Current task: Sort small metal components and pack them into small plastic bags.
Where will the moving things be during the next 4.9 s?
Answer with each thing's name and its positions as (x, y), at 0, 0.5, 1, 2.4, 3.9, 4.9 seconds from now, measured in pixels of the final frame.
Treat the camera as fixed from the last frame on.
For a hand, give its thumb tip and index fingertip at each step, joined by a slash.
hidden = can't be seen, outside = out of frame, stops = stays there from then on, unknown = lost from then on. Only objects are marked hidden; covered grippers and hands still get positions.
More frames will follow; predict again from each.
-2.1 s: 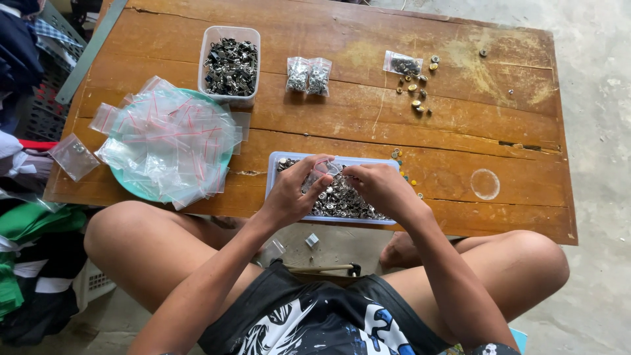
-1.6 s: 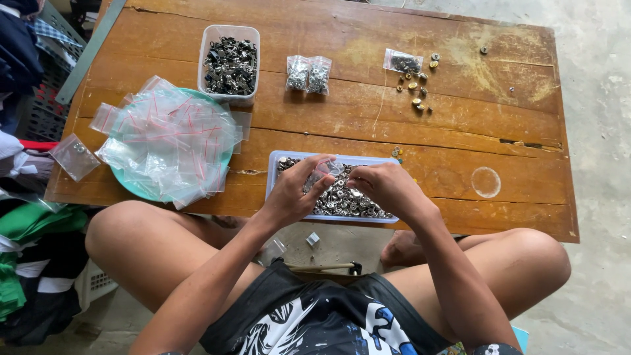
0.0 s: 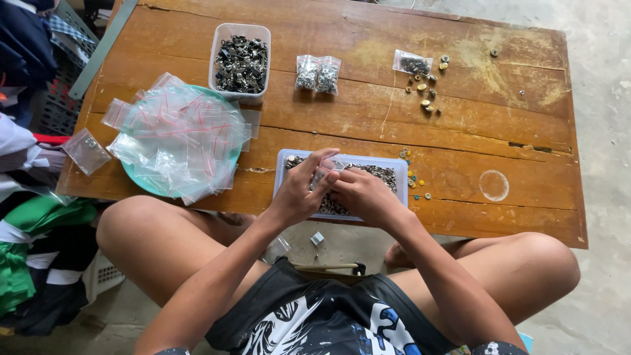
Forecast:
small clear zip bag of metal parts: (326, 172) (333, 175) (336, 180) (336, 181) (339, 189) (337, 177)
left hand: (339, 175)/(339, 150) (345, 185)/(343, 156) (345, 189)/(346, 161) (345, 186)/(347, 169) (349, 195)/(349, 179) (349, 190)/(345, 164)
right hand: (334, 194)/(332, 190) (357, 179)/(352, 175) (361, 181)/(351, 168) (354, 197)/(351, 194) (359, 184)/(349, 178) (363, 185)/(358, 182)

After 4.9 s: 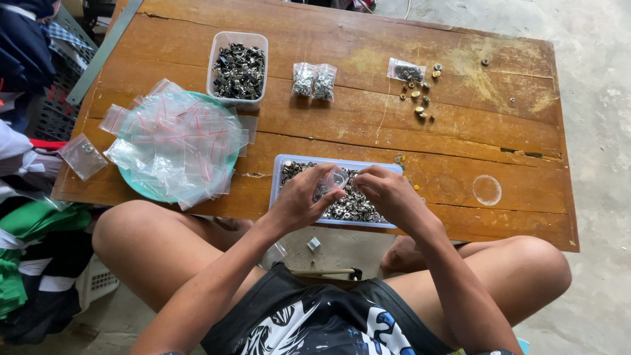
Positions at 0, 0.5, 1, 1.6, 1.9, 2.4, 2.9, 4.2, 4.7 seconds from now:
right hand: (358, 189)/(353, 186) (358, 191)/(352, 189) (353, 203)/(350, 199) (363, 178)/(357, 172) (354, 188)/(346, 182) (369, 198)/(365, 180) (357, 200)/(345, 186) (361, 200)/(357, 198) (361, 199)/(349, 191)

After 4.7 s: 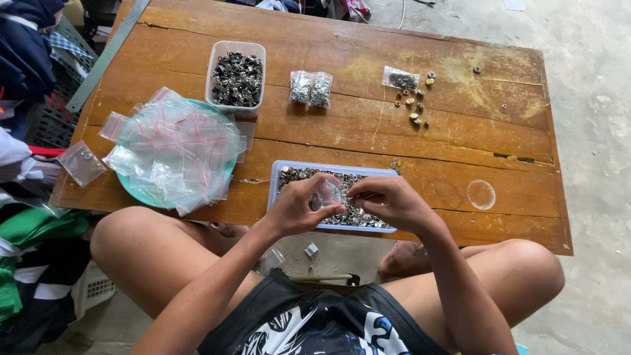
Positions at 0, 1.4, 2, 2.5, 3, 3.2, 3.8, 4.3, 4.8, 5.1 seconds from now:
left hand: (342, 210)/(339, 183) (338, 196)/(341, 187) (338, 197)/(341, 186) (337, 195)/(339, 186) (344, 205)/(341, 178) (346, 210)/(343, 188) (336, 195)/(340, 186) stops
right hand: (358, 204)/(347, 196) (351, 204)/(345, 201) (351, 202)/(347, 194) (348, 205)/(346, 198) (357, 188)/(349, 180) (353, 189)/(345, 181) (343, 207)/(337, 195) (351, 198)/(344, 196) (357, 200)/(349, 195) (357, 198)/(348, 191)

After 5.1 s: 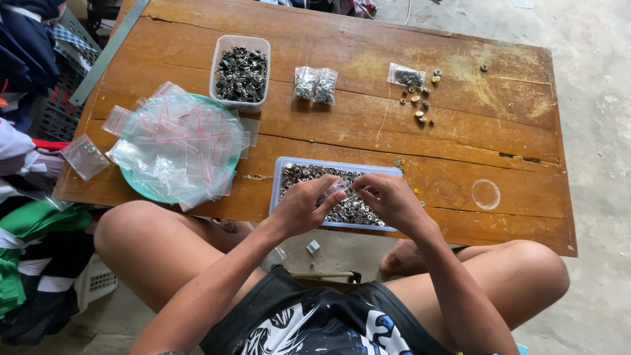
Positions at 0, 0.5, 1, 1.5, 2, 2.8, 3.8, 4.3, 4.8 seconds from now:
right hand: (360, 195)/(351, 189) (353, 189)/(345, 183) (358, 182)/(352, 177) (350, 201)/(352, 198) (359, 186)/(354, 181) (345, 205)/(342, 190) (352, 197)/(345, 192) (357, 200)/(345, 192) (349, 185)/(345, 179)

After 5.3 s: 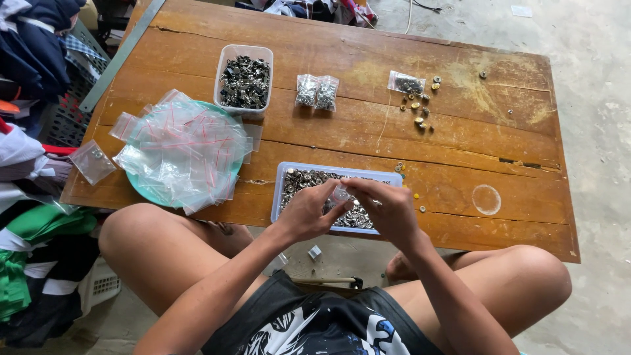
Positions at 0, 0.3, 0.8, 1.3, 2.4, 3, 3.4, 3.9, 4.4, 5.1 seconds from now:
small clear zip bag of metal parts: (337, 196) (336, 199) (330, 190) (332, 192) (332, 193) (335, 193) (337, 196) (337, 195) (316, 179) (319, 183)
left hand: (351, 208)/(346, 193) (358, 209)/(346, 199) (347, 195)/(343, 193) (347, 196)/(343, 192) (346, 200)/(344, 194) (346, 201)/(344, 191) (351, 206)/(349, 184) (351, 206)/(345, 192) (336, 182)/(330, 178) (337, 186)/(331, 183)
right hand: (351, 189)/(342, 183) (347, 194)/(336, 185) (352, 202)/(354, 182) (347, 198)/(344, 194) (351, 199)/(344, 201) (352, 190)/(345, 185) (350, 192)/(338, 189) (352, 191)/(338, 181) (321, 203)/(318, 193) (345, 197)/(340, 195)

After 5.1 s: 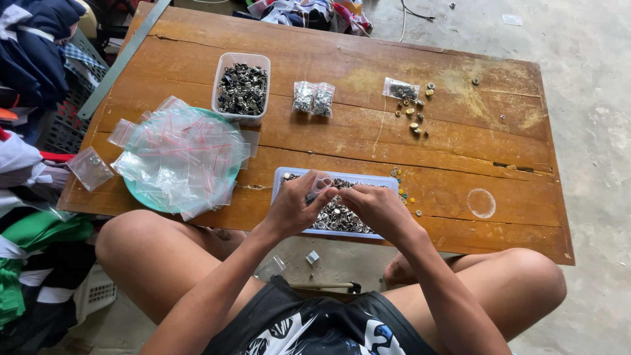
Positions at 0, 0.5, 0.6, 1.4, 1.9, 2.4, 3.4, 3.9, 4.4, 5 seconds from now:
small clear zip bag of metal parts: (318, 187) (322, 189) (322, 190) (332, 199) (330, 196) (336, 185) (330, 184) (323, 185) (328, 193) (335, 199)
left hand: (336, 190)/(329, 187) (338, 194)/(333, 190) (339, 194)/(333, 189) (343, 208)/(340, 199) (346, 203)/(341, 196) (341, 205)/(338, 167) (339, 197)/(336, 188) (338, 188)/(333, 186) (342, 196)/(335, 191) (344, 207)/(338, 194)
right hand: (344, 201)/(339, 199) (352, 202)/(348, 202) (350, 203)/(345, 202) (353, 190)/(344, 188) (355, 189)/(342, 183) (342, 222)/(345, 192) (359, 200)/(352, 199) (335, 217)/(331, 201) (357, 202)/(347, 202) (369, 192)/(355, 184)

